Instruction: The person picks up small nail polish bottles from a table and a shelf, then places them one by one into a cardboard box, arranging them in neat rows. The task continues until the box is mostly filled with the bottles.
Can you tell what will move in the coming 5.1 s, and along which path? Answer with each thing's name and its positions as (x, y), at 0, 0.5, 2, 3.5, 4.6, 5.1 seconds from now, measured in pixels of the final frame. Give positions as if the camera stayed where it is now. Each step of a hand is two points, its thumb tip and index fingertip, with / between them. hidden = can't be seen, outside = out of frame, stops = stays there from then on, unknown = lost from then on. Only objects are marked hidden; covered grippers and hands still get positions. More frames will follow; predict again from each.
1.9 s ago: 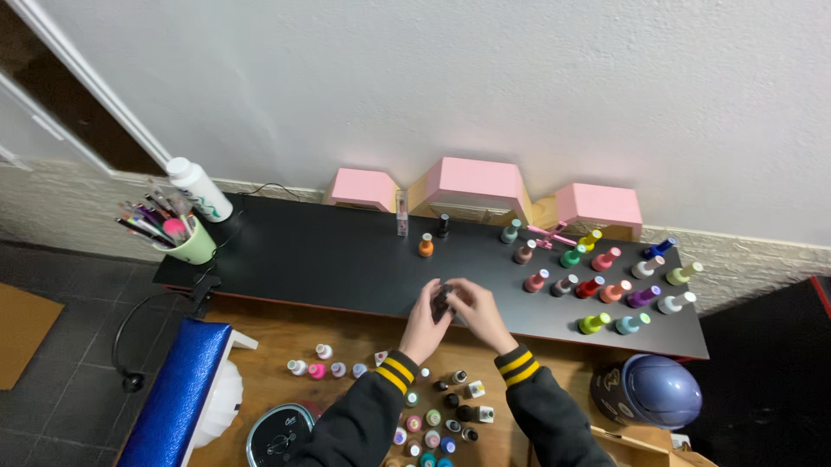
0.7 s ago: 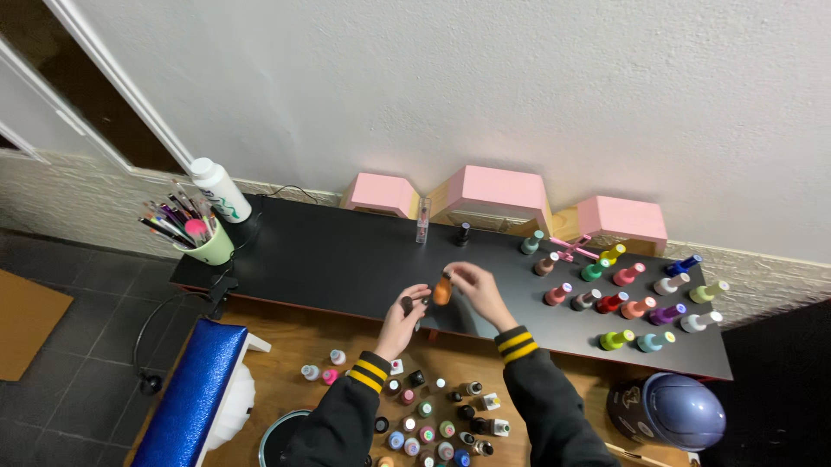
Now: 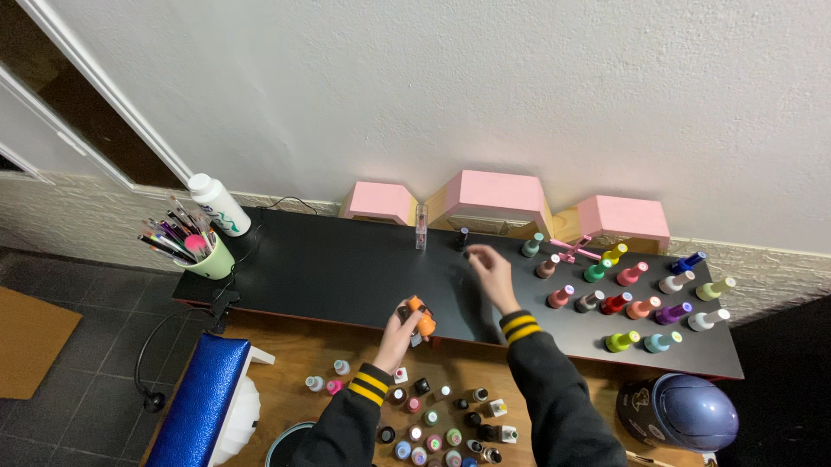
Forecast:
dark brown nail polish bottle: (405, 313) (396, 304) (443, 315) (380, 452) outside outside
orange nail polish bottle: (422, 319) (414, 310) (453, 325) (395, 448) outside outside
black nail polish bottle: (462, 239) (469, 237) (468, 317) (409, 442) outside outside
gray-teal nail polish bottle: (532, 245) (532, 245) (533, 243) outside outside outside
left hand: (420, 310)/(423, 306) (412, 298)/(414, 297) (464, 316)/(461, 309) (407, 439)/(402, 439) outside outside
right hand: (470, 257)/(467, 247) (463, 238)/(466, 228) (537, 252)/(534, 240) outside/(529, 464) outside outside

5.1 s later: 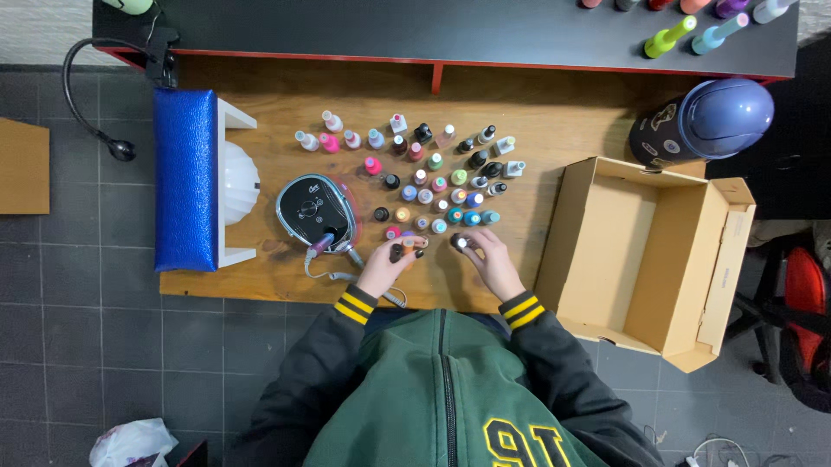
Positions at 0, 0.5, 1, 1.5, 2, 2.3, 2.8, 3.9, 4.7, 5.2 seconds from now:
dark brown nail polish bottle: (396, 253) (393, 261) (431, 266) (413, 254) (417, 257) (439, 254) (443, 250) (453, 245) stops
orange nail polish bottle: (412, 243) (409, 256) (446, 261) (478, 243) stops
lime green nail polish bottle: (667, 38) (667, 38) (667, 38) (667, 38) (667, 38) (667, 38) (667, 38) (667, 38) (644, 61) (561, 113)
left hand: (421, 254)/(422, 241) (417, 262)/(416, 246) (447, 278)/(438, 271) (432, 260)/(429, 252) (427, 262)/(430, 250) (443, 262)/(445, 247) (444, 254)/(450, 244) (414, 213)/(418, 207) (549, 140)/(556, 122) (601, 119)/(592, 98)
right hand: (462, 249)/(459, 235) (457, 242)/(454, 229) (444, 268)/(442, 255) (478, 249)/(478, 236) (478, 249)/(481, 231) (492, 263)/(497, 247) (502, 281)/(507, 269) (646, 138)/(649, 126) (678, 48)/(688, 32) (632, 74)/(628, 55)

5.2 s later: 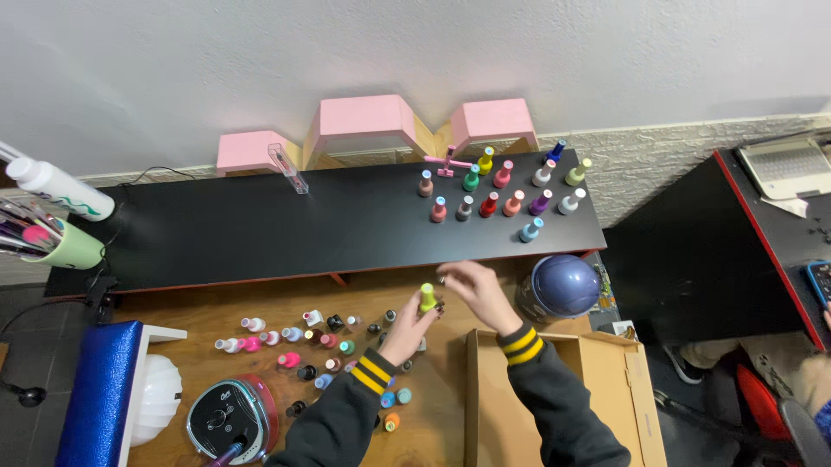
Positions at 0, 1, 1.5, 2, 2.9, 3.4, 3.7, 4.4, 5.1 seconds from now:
lime green nail polish bottle: (427, 298) (390, 285) (372, 290) (362, 280) (386, 300) (364, 313) (355, 326) (281, 424) outside
coral pink nail polish bottle: (439, 210) (409, 275) (385, 280) (373, 270) (397, 297) (375, 303) (365, 312) (288, 410) outside
nude beige nail polish bottle: (426, 184) (426, 184) (426, 184) (425, 187) (408, 299) (388, 305) (381, 317) (303, 401) outside
gray nail polish bottle: (465, 209) (465, 209) (465, 209) (465, 209) (465, 209) (465, 209) (464, 211) (426, 361) (369, 450)
left hand: (439, 310)/(435, 291) (404, 281)/(404, 256) (383, 278)/(386, 272) (373, 265)/(374, 266) (404, 297)/(404, 289) (384, 302)/(383, 296) (374, 316)/(372, 314) (294, 405)/(292, 409) outside
right hand: (443, 279)/(437, 267) (405, 264)/(400, 258) (423, 196)/(420, 185) (427, 181)/(423, 175) (400, 270)/(396, 275) (465, 207)/(468, 194) (466, 208)/(469, 198) (434, 346)/(434, 343) (371, 458)/(370, 445)

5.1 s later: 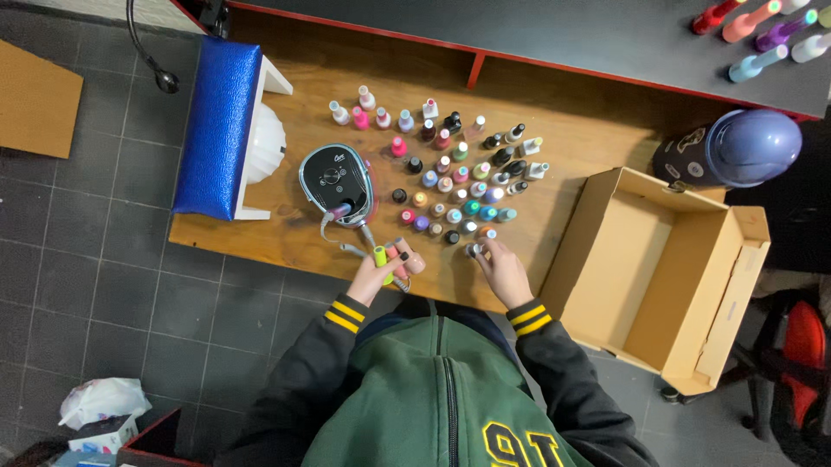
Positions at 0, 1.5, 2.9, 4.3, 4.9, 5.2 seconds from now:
lime green nail polish bottle: (383, 263) (382, 269) (400, 272) (431, 250) stops
coral pink nail polish bottle: (396, 261) (399, 262) (460, 266) stops
nude beige nail polish bottle: (410, 256) (445, 258) stops
left hand: (404, 256)/(398, 257) (406, 276)/(403, 258) (399, 273)/(404, 265) (418, 261)/(420, 243) (468, 238)/(466, 224) (531, 222)/(532, 213)
right hand: (477, 256)/(478, 245) (443, 264)/(443, 251) (457, 274)/(456, 261) (495, 301)/(492, 287) (702, 181)/(705, 170) (799, 90)/(815, 70)

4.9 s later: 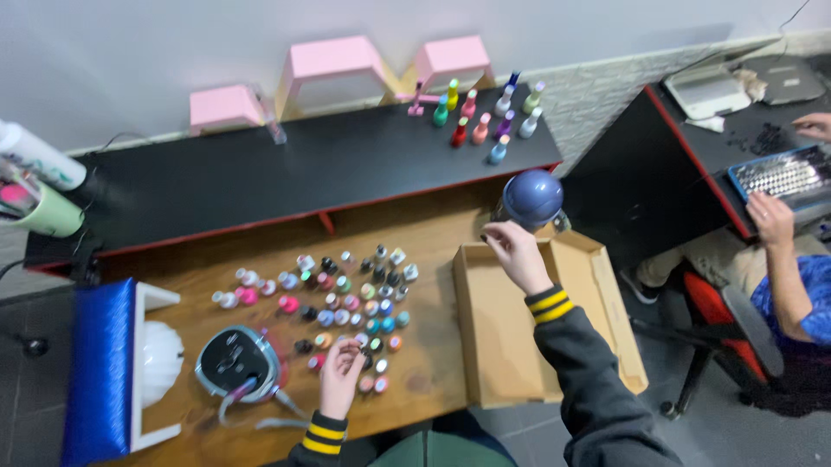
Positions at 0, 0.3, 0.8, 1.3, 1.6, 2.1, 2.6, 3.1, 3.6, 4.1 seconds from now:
light blue nail polish bottle: (499, 150) (499, 150) (495, 162) (477, 221) (463, 284) (439, 297) (419, 295) (415, 255) (431, 222) (455, 227)
red nail polish bottle: (460, 132) (460, 132) (460, 132) (460, 132) (460, 132) (460, 132) (460, 132) (459, 136) (467, 172) (469, 222)
open cardboard box: (543, 322) (543, 322) (543, 322) (543, 322) (543, 322) (532, 314) (517, 299) stops
left hand: (363, 357)/(357, 345) (403, 318)/(400, 311) (462, 250)/(458, 240) (494, 221)/(489, 208) (488, 295)/(470, 274) (460, 302)/(446, 288) (442, 281)/(433, 282) (437, 231)/(441, 225) (456, 203)/(449, 186) (491, 209)/(484, 199)
right hand: (487, 238)/(484, 231) (515, 162)/(516, 149) (506, 149)/(505, 144) (500, 203)/(493, 195) (529, 229)/(523, 220) (533, 257)/(524, 245) (516, 208)/(507, 202) (471, 127)/(467, 111) (480, 151)/(473, 145) (489, 169)/(479, 165)

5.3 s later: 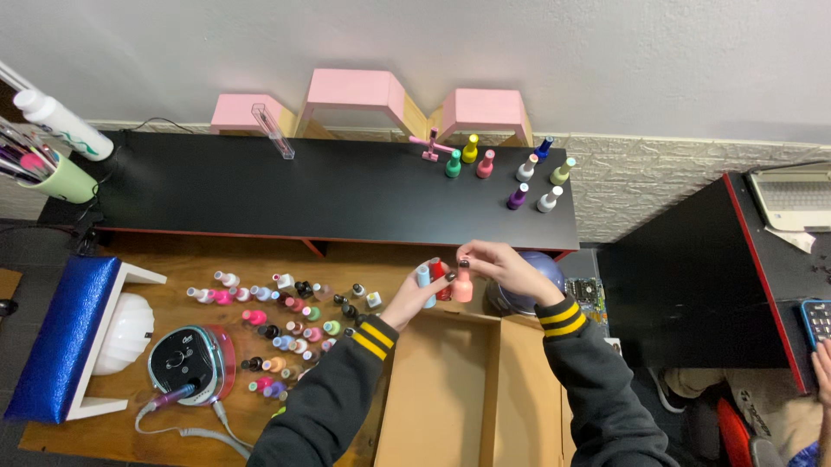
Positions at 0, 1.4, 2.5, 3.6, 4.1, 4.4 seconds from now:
light blue nail polish bottle: (425, 283) (371, 324) (314, 408) (340, 387) (343, 392) (327, 405)
red nail polish bottle: (441, 279) (381, 310) (326, 395) (350, 380) (355, 388) (341, 397)
peach nail polish bottle: (462, 283) (398, 315) (343, 395) (369, 383) (404, 364) (416, 341)
purple nail polish bottle: (518, 197) (501, 220) (417, 324) (405, 319) stops
left hand: (453, 280)/(448, 267) (398, 312)/(392, 298) (337, 394)/(335, 381) (370, 386)/(365, 371) (370, 391)/(372, 375) (355, 398)/(350, 383)
right hand: (463, 261)/(455, 260) (510, 211)/(515, 204) (416, 323)/(420, 315) (380, 387)/(376, 370) (398, 377)/(405, 356) (410, 349)/(419, 332)

